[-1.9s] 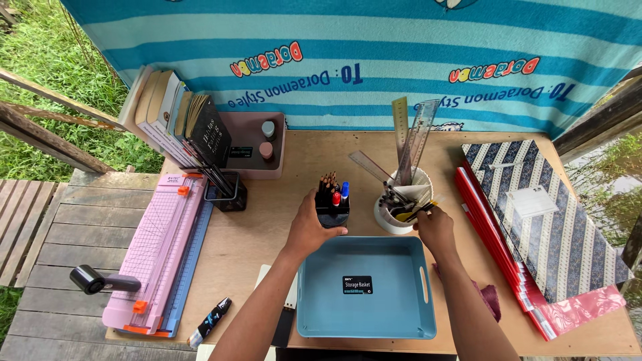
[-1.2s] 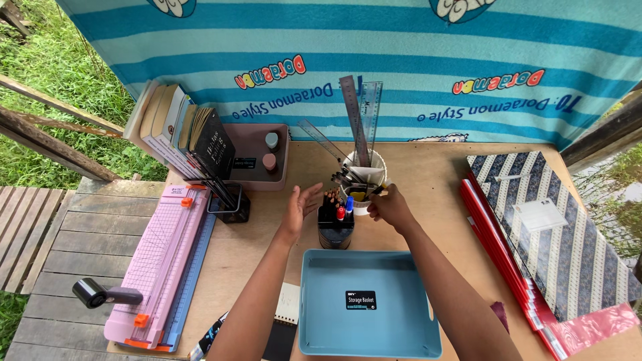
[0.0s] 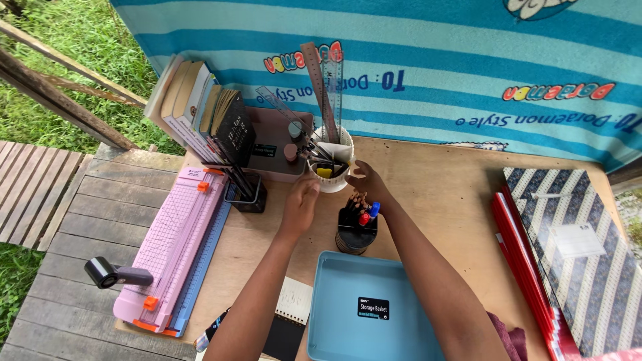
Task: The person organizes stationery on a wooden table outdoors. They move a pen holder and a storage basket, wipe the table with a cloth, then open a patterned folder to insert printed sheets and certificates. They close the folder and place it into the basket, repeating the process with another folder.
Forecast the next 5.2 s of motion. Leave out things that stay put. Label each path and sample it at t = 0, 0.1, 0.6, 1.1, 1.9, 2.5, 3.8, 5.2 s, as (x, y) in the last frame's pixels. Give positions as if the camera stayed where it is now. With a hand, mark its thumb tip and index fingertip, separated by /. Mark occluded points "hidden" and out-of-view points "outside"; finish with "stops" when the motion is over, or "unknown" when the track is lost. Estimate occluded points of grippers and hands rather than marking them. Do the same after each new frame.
black pen holder with pencils and markers: (357, 227) (357, 227) (357, 224) (366, 203) (369, 166) (375, 169) stops
blue storage basket: (373, 309) (373, 309) (373, 309) (373, 309) (373, 309) (373, 309) (411, 288) (473, 256)
left hand: (316, 185)/(320, 180) (321, 198)/(322, 189) (347, 248)/(342, 211) (355, 223)/(357, 195) (357, 180)/(357, 177) (349, 218)/(345, 199) (328, 280)/(331, 272) (329, 278)/(332, 270)
right hand: (346, 176)/(356, 161) (358, 181)/(363, 165) (367, 249)/(372, 211) (368, 225)/(383, 194) (366, 183)/(378, 160) (376, 225)/(391, 199) (473, 308)/(481, 288) (531, 296)/(524, 300)

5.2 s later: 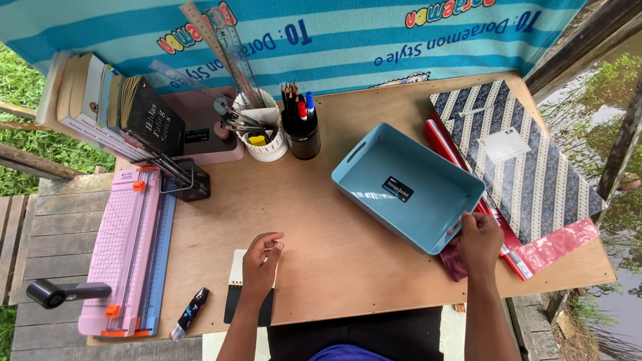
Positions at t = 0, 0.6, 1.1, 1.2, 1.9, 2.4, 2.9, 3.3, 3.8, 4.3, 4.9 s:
blue storage basket: (407, 189) (377, 146) (377, 136) (377, 132) (372, 111) stops
striped patterned folder with blank label: (514, 160) (514, 160) (514, 160) (514, 160) (514, 160) (514, 160) (514, 160) (505, 173) (441, 226) (360, 230) (354, 225)
left hand: (280, 244)/(282, 237) (288, 246)/(290, 239) (293, 249)/(296, 241) (293, 250)/(296, 243) (294, 255)/(297, 247) (291, 257)/(295, 252) (323, 259)/(327, 253) (329, 265)/(333, 258) (346, 272)/(350, 261) (319, 257)/(311, 239) (334, 252)/(331, 241)
right hand: (466, 212)/(463, 218) (430, 155)/(442, 144) (389, 173)/(386, 169) (390, 168)/(386, 164) (387, 144)/(387, 133) (426, 202)/(443, 174) (468, 209)/(495, 185) (473, 216)/(471, 195) (408, 267)/(410, 245) outside/(280, 349) (341, 286)/(342, 269)

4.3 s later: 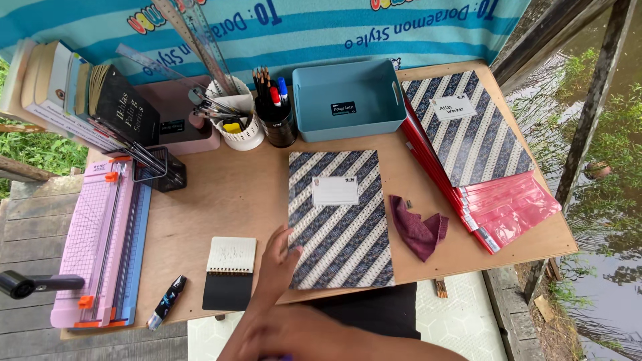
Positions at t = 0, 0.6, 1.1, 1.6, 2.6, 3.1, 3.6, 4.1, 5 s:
striped patterned folder with blank label: (339, 219) (330, 213) (332, 215) (331, 206) (338, 217) (339, 216) (330, 221) stops
maroon cloth: (418, 230) (418, 230) (418, 230) (418, 230) (353, 218) (310, 207) (381, 196) (311, 232) (311, 232)
left hand: (299, 247)/(292, 230) (313, 241)/(310, 231) (319, 218)/(316, 209) (302, 241)/(298, 222) (309, 262)/(302, 237) (310, 260)/(301, 234) (310, 261)/(304, 238) (270, 280)/(269, 271) (216, 316)/(215, 311)
right hand: (266, 356)/(256, 335) (320, 273)/(321, 256) (302, 274)/(297, 255) (314, 252)/(310, 234) (342, 232)/(339, 219) (304, 220)/(299, 211) (384, 198)/(387, 187) (330, 227)/(338, 202) (269, 286)/(274, 274)

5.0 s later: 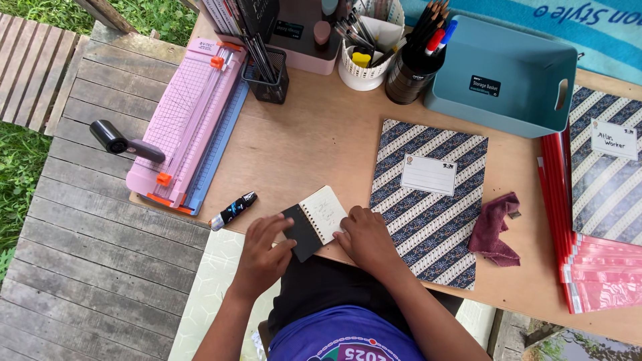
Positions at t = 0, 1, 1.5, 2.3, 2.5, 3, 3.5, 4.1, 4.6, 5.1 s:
small black spiral notebook: (312, 223) (322, 213) (319, 218) (335, 217) (334, 219) (337, 189) (319, 134) (298, 29) (287, 4) (280, 17)
left hand: (287, 247)/(290, 242) (310, 223)/(309, 216) (318, 219)/(313, 207) (328, 217)/(332, 211) (325, 217)/(330, 215) (321, 188)/(318, 179) (304, 135)/(294, 119) (282, 30)/(280, 30) (276, 3)/(273, 6) (282, 26)/(275, 27)
right hand: (336, 237)/(343, 227) (349, 230)/(346, 207) (333, 237)/(334, 213) (350, 219)/(346, 200) (349, 218)/(346, 198) (354, 182)/(345, 171) (339, 118)/(337, 106) (332, 100)/(338, 70) (341, 115)/(347, 88) (364, 143)/(367, 122)

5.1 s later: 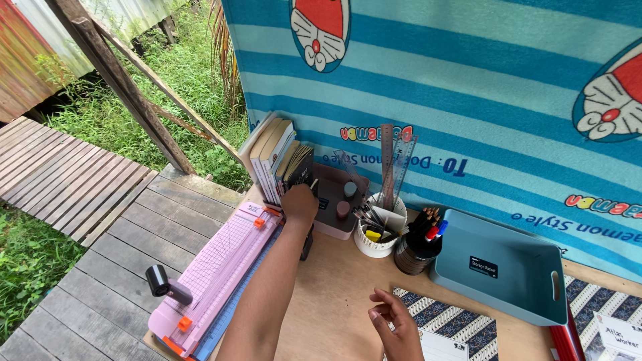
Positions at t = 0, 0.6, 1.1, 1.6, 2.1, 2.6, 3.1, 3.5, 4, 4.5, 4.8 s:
striped patterned folder with blank label: (446, 333) (446, 333) (446, 333) (446, 333) (446, 333) (446, 333) (446, 333) (446, 333) outside outside outside
maroon cloth: outside outside outside outside outside outside (484, 356) outside outside outside outside
left hand: (312, 198)/(307, 197) (324, 201)/(323, 202) outside outside outside outside outside outside outside outside outside
right hand: (371, 313)/(375, 291) (383, 347)/(384, 322) outside outside outside (454, 344)/(456, 340) (451, 335)/(451, 330) outside outside outside outside

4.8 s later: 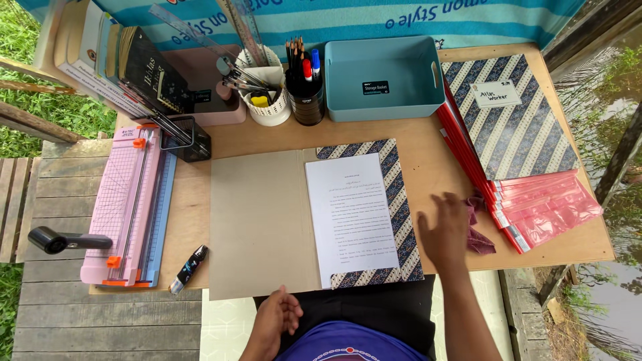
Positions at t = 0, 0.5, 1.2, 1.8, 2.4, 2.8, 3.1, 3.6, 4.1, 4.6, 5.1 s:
striped patterned folder with blank label: (316, 218) (303, 219) stops
stack of printed white sheets: (351, 218) (351, 218) (351, 218) (338, 216) (354, 203) (354, 210) (346, 215) (356, 204) (351, 200) (345, 188) (346, 201)
left hand: (281, 287)/(295, 304) (328, 265)/(310, 248) (328, 227)/(330, 222) (305, 255)/(311, 242) (302, 235)/(306, 233) (306, 239)/(303, 227) (306, 234)/(301, 221) (292, 221)/(299, 213) (292, 215)/(289, 204) (282, 210)/(291, 206) (292, 225)/(289, 215)
right hand: (420, 213)/(434, 195) (378, 233)/(388, 212) (388, 236)/(392, 215) (370, 227)/(377, 195) (400, 216)/(409, 199) (398, 215)/(403, 200) (386, 225)/(395, 204) (396, 209)/(407, 194) (402, 207)/(407, 195) (391, 209)/(394, 202) (390, 211)/(395, 201)

